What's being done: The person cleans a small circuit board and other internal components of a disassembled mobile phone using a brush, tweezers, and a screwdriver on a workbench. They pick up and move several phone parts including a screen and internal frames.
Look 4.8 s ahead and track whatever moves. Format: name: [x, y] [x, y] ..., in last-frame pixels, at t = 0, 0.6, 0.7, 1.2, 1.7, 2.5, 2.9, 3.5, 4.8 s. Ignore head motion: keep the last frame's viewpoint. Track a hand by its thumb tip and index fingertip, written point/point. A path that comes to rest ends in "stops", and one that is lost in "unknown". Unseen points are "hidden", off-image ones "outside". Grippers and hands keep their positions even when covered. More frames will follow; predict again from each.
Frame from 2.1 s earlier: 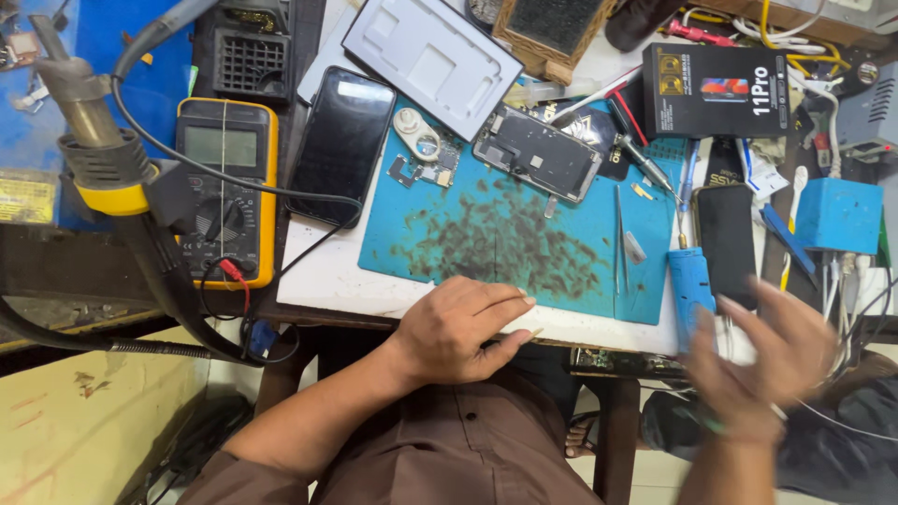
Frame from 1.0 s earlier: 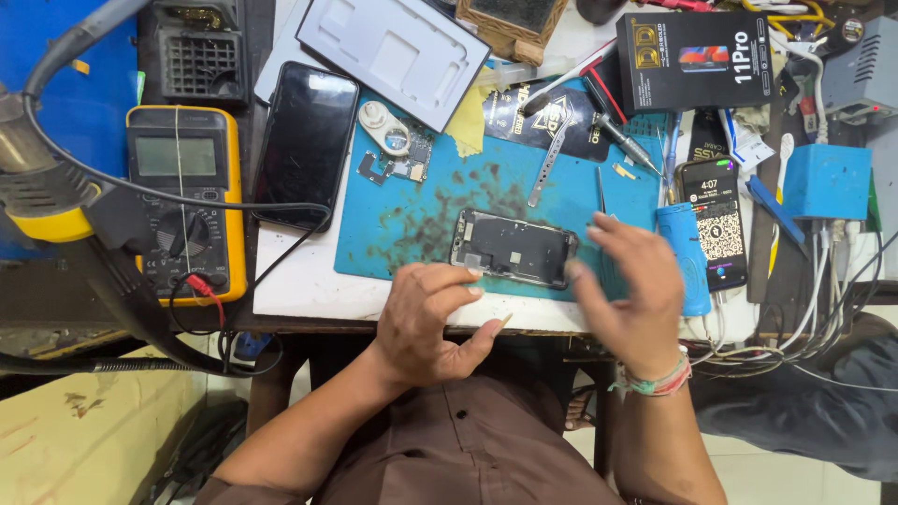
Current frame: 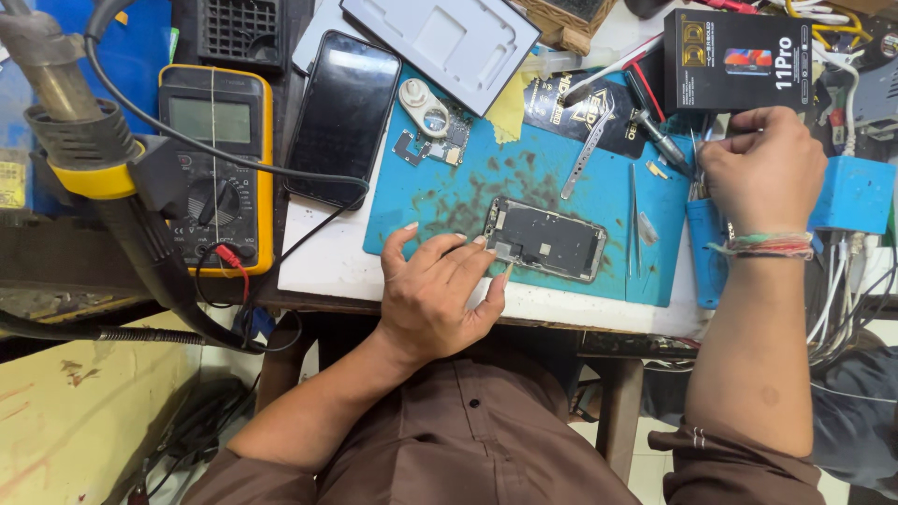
phone screen assembly: [546, 238] [546, 238] [546, 238] [546, 238] [538, 230] [530, 227] stops
blue precision screwdriver: hidden [762, 117] [770, 114] [669, 171] [596, 165] [562, 173] [544, 184] [530, 180] [554, 181]
black 11Pro box: [739, 60] [785, 64] [767, 63] [724, 104] stops
right hand: [718, 153]/[736, 136] [748, 132]/[758, 129] [761, 135]/[771, 134] [678, 197]/[676, 153] [573, 188]/[639, 149] [541, 191]/[586, 164] [528, 198]/[564, 177] [548, 181]/[558, 165] [565, 184]/[594, 152]

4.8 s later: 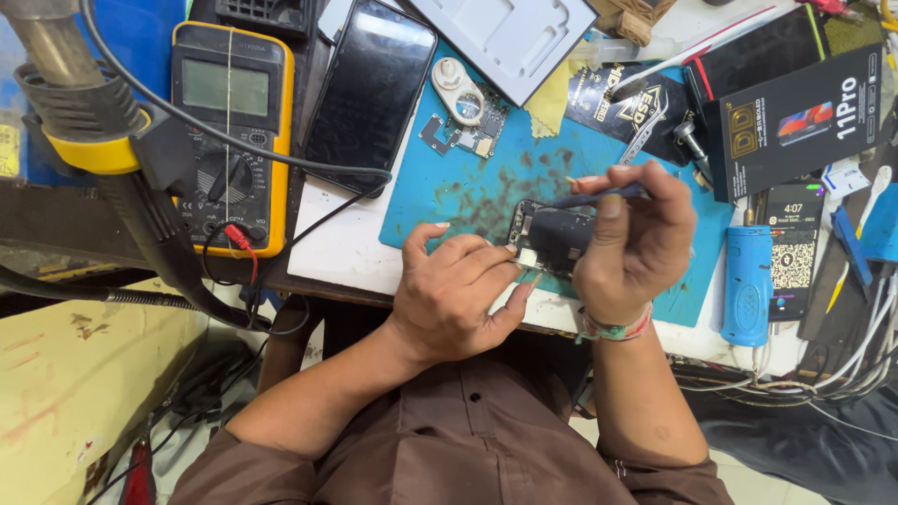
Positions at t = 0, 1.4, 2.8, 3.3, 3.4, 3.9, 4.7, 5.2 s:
phone screen assembly: [558, 238] [540, 235] [535, 240] [534, 236] [534, 236] [534, 236] [546, 236] [537, 232]
blue precision screwdriver: [600, 196] [567, 202] [561, 194] [557, 185] [558, 191] [564, 179] [572, 185] [554, 196]
left hand: [526, 284]/[517, 266] [534, 277]/[507, 279] [534, 279]/[509, 279] [478, 230]/[465, 219] [475, 231]/[463, 215] [475, 232]/[465, 199] [512, 276]/[510, 238] [510, 270]/[509, 238]
right hand: [606, 196]/[646, 167] [545, 201]/[574, 191] [559, 195]/[574, 174] [555, 185]/[580, 153] [544, 192]/[572, 164] [564, 184]/[602, 144] [585, 185]/[617, 161] [550, 190]/[569, 177]

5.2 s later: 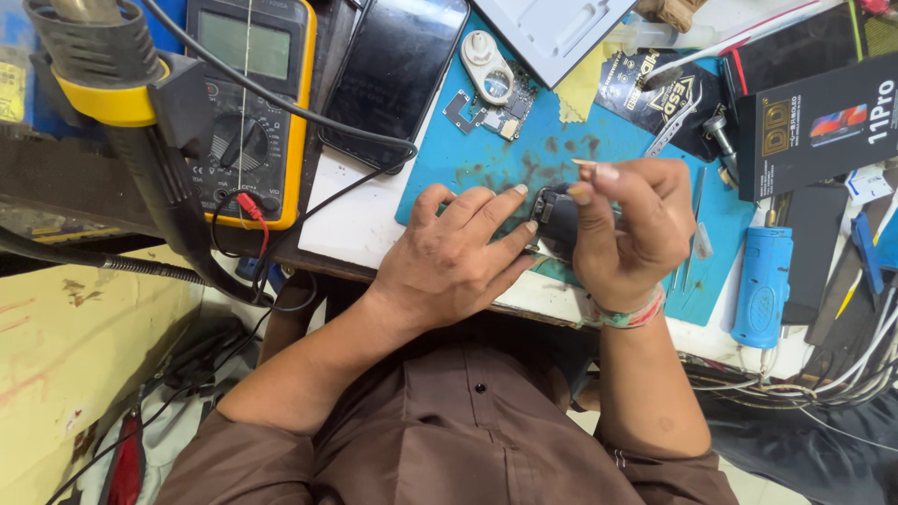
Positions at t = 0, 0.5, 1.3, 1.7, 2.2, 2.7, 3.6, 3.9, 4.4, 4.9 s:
blue precision screwdriver: [581, 187] [584, 179] [610, 199] [618, 222] [614, 224] [611, 225] [575, 223] [573, 223] [578, 219] [587, 210]
left hand: [527, 261]/[527, 228] [526, 259]/[526, 227] [518, 249]/[512, 211] [492, 227]/[492, 197] [488, 220]/[489, 185] [497, 233]/[489, 189] [525, 266]/[525, 230] stops
right hand: [577, 180]/[600, 167] [570, 180]/[598, 157] [606, 201]/[649, 180] [605, 224]/[648, 212] [596, 225]/[635, 213] [596, 229]/[633, 218] [573, 218]/[596, 203] [576, 220]/[594, 208] [579, 221]/[602, 203] [583, 219]/[622, 189]

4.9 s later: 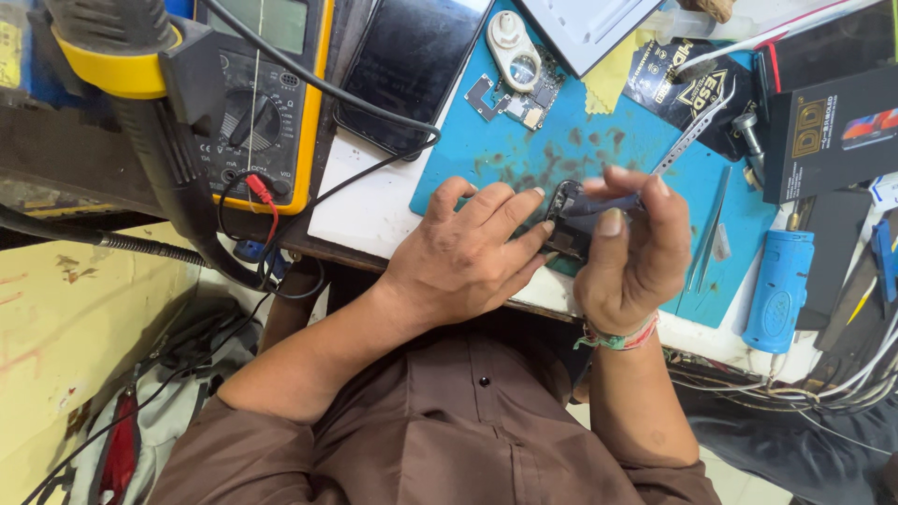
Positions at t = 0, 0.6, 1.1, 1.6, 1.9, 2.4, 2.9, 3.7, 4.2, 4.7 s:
phone screen assembly: [575, 224] [594, 227] [594, 227] [594, 227] [594, 227] [594, 227] [594, 227] [593, 232] [601, 233] [606, 229]
blue precision screwdriver: [612, 203] [658, 213] [658, 218] [655, 224] [656, 223] [680, 222] [619, 203] [647, 175] [717, 108] [668, 235]
earpiece speaker flex cable: hidden hidden hidden hidden hidden hidden [570, 215] [570, 218] [613, 150] [582, 133]
left hand: [542, 260]/[544, 222] [536, 249]/[524, 222] [495, 221]/[491, 199] [478, 205]/[483, 181] [470, 213]/[483, 179] [468, 203]/[476, 163] [548, 298]/[553, 267] [545, 282]/[544, 252] [546, 287]/[545, 257] [543, 292]/[549, 269]
right hand: [606, 213]/[651, 183] [647, 215]/[712, 197] [663, 223]/[744, 208] [664, 228]/[742, 216] [668, 226]/[745, 218] [679, 226]/[770, 215] [589, 211]/[606, 167] [591, 192]/[596, 160] [644, 124]/[664, 89] [604, 271]/[652, 198]

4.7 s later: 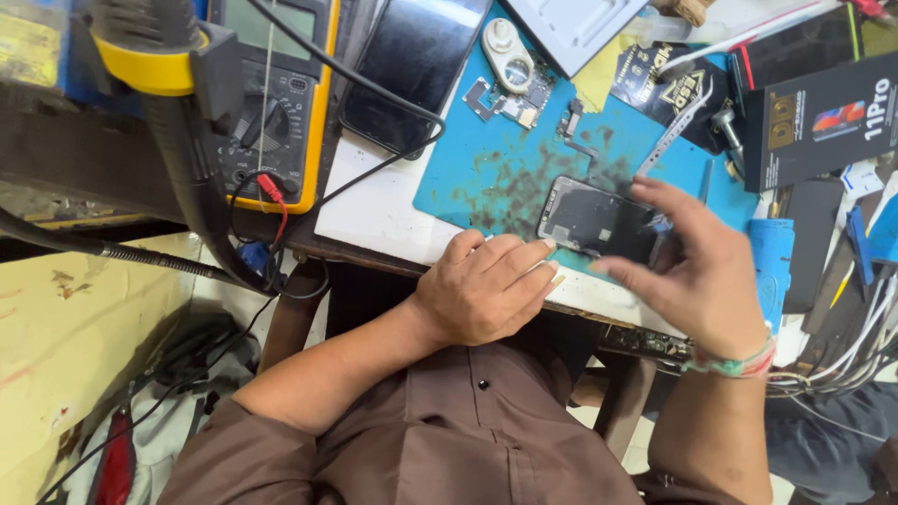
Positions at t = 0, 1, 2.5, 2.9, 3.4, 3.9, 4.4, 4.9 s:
phone screen assembly: [600, 222] outside outside stops
blue precision screwdriver: [659, 224] outside [670, 275] [622, 298] [688, 311] [693, 312] [618, 342] [523, 355]
left hand: [545, 285]/[550, 263] [547, 286]/[541, 278] [560, 313]/[529, 305] [561, 304]/[556, 282] [577, 334]/[578, 265] [566, 355]/[574, 291] [524, 358]/[524, 345] [497, 354]/[461, 359]
right hand: [601, 263]/[641, 191] [840, 251]/outside [683, 281]/[686, 264] [633, 290]/[646, 279] [729, 312]/[704, 288] [744, 302]/[708, 286] [607, 333]/[626, 309] [527, 346]/[530, 316]

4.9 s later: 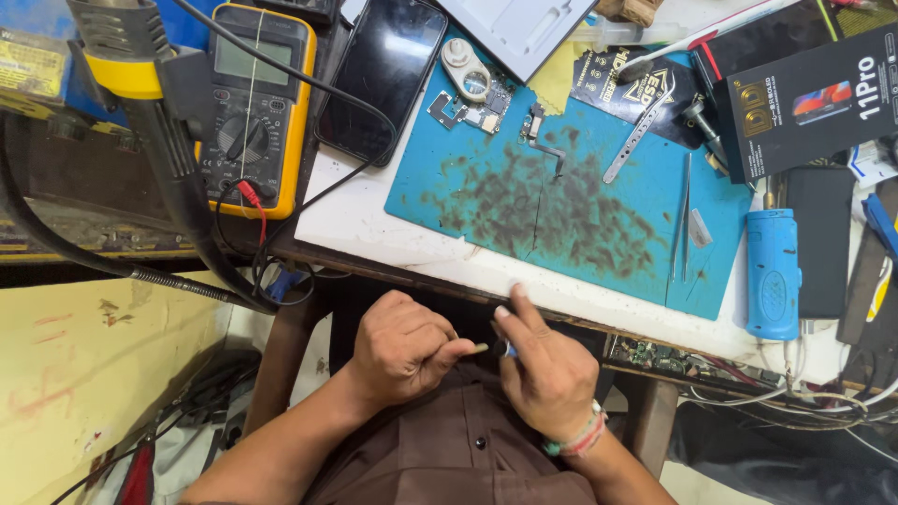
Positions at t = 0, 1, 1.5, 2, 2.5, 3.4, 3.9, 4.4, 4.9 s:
blue precision screwdriver: [507, 349] [517, 381] [513, 383] [512, 388] [513, 385] [511, 384] [512, 382] [534, 379] [647, 291]
left hand: [476, 345]/[442, 352] [470, 276]/[428, 265] [474, 283]/[445, 241] [463, 276]/[432, 250] [416, 282]/[403, 261] [417, 301]/[383, 243] [423, 316]/[413, 318] [492, 359]/[480, 335] [537, 279]/[544, 244]
right hand: [513, 343]/[508, 309] [491, 346]/[500, 337] [486, 350]/[494, 340] [484, 354]/[493, 345] [485, 353]/[495, 343] [485, 351]/[495, 345] [486, 351]/[494, 343] [515, 347]/[512, 336] [643, 279]/[624, 270]

